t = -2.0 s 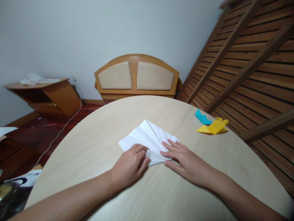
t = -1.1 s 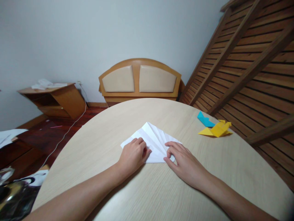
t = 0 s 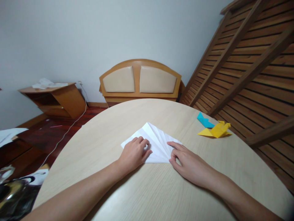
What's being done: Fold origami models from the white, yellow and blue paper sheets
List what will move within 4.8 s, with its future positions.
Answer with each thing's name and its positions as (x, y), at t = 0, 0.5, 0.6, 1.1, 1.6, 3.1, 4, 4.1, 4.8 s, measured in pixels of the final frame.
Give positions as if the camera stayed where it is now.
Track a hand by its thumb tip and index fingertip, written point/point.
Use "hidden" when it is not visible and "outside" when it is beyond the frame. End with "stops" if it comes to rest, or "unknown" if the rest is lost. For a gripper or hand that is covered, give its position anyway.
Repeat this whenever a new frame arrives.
white creased origami paper: (152, 143) (152, 142) (152, 143) (151, 142) (152, 142) (150, 144) (151, 145) (151, 145) (157, 151)
left hand: (150, 151)/(148, 147) (151, 155)/(154, 155) (152, 157)/(154, 157) (154, 161)/(156, 157) (154, 163)/(156, 156) (136, 169)/(126, 176) (154, 188)/(161, 167) (153, 186)/(160, 167) (150, 169)/(154, 157)
right hand: (171, 158)/(173, 164) (174, 164)/(162, 160) (174, 166)/(162, 160) (166, 169)/(158, 159) (161, 172)/(154, 158) (167, 180)/(160, 168) (184, 170)/(183, 174) (184, 167)/(181, 171) (179, 182)/(155, 172)

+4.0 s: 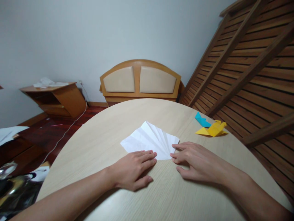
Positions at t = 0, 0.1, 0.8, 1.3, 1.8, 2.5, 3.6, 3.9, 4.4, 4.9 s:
white creased origami paper: (150, 142) (149, 143) (156, 148) stops
left hand: (151, 183)/(158, 164) (151, 181)/(158, 164) (148, 165)/(153, 154) (148, 176)/(156, 154) (147, 178)/(158, 155) (149, 178)/(158, 161) (154, 182)/(161, 163) (154, 184)/(160, 163) (153, 184)/(159, 165) (154, 169)/(160, 165)
right hand: (180, 166)/(179, 170) (180, 164)/(177, 167) (175, 177)/(153, 168) (168, 173)/(162, 176) (165, 167)/(161, 166) (159, 153)/(160, 150) (161, 150)/(162, 152) (161, 150)/(165, 150) (161, 150)/(165, 149) (161, 159)/(162, 156)

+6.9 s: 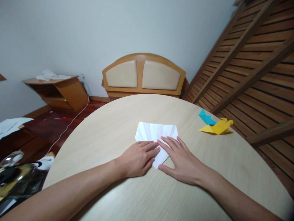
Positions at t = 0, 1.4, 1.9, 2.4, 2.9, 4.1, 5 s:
left hand: (155, 161)/(162, 151) (155, 160)/(161, 152) (157, 164)/(161, 152) (153, 167)/(161, 151) (154, 167)/(160, 151) stops
right hand: (158, 166)/(157, 142) (163, 143)/(160, 144) (162, 148)/(159, 142) (156, 166)/(156, 138) (159, 168)/(156, 141) (165, 148)/(168, 131) (171, 144)/(175, 131)

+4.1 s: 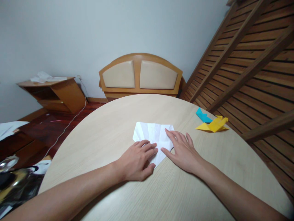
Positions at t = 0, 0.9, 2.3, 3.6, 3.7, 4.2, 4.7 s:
white creased origami paper: (154, 140) (155, 140) (149, 139) stops
left hand: (153, 167)/(159, 152) (154, 166)/(159, 152) (146, 161)/(154, 156) (139, 155)/(143, 154) (136, 154)/(141, 153) (137, 154)/(143, 153) (141, 157)/(145, 154)
right hand: (163, 147)/(165, 131) (169, 143)/(172, 130) (161, 165)/(157, 161) (161, 157)/(156, 151) (162, 157)/(156, 151) (162, 156)/(155, 151) (159, 158)/(156, 153)

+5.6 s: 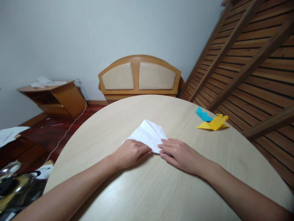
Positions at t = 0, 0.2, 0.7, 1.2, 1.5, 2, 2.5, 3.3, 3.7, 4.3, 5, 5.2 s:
white creased origami paper: (147, 138) (144, 138) (145, 138) (146, 139) (145, 139) (145, 139) (146, 139) (144, 138) (145, 139) (146, 139) (153, 138) (154, 138)
left hand: (149, 152)/(151, 153) (147, 149)/(149, 150) (147, 145)/(146, 146) (147, 142)/(141, 141) (144, 138)/(136, 138) (146, 151)/(146, 140) (141, 145)/(148, 138) (159, 177)/(157, 152) (160, 181)/(159, 152) (164, 181)/(161, 153) (155, 159)/(153, 158) (154, 159)/(152, 158)
right hand: (161, 155)/(158, 154) (161, 154)/(156, 153) (163, 150)/(154, 146) (163, 151)/(155, 150) (163, 151)/(155, 151) (163, 151)/(155, 150) (162, 151)/(154, 151) (164, 153)/(156, 154) (165, 154)/(157, 155) (177, 157)/(172, 162) (165, 161)/(159, 163) (163, 163)/(158, 164)

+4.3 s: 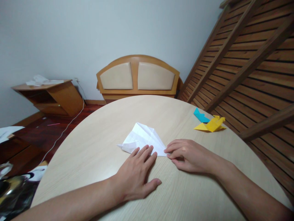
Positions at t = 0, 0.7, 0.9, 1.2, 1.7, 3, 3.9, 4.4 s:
white creased origami paper: (142, 140) (149, 139) (151, 139) (151, 139) (151, 140) (149, 139) (144, 140) (142, 141)
left hand: (160, 184)/(158, 154) (151, 160)/(150, 160) (151, 160)/(148, 160) (151, 161)/(148, 160) (150, 161)/(148, 158) (135, 136)/(130, 127) (129, 142)/(133, 132) (127, 137)/(129, 136)
right hand: (174, 159)/(168, 163) (162, 163)/(155, 164) (159, 165)/(154, 166) (160, 163)/(156, 166) (160, 166)/(155, 168) (161, 169)/(153, 171) (169, 166)/(160, 171) (169, 165)/(162, 171)

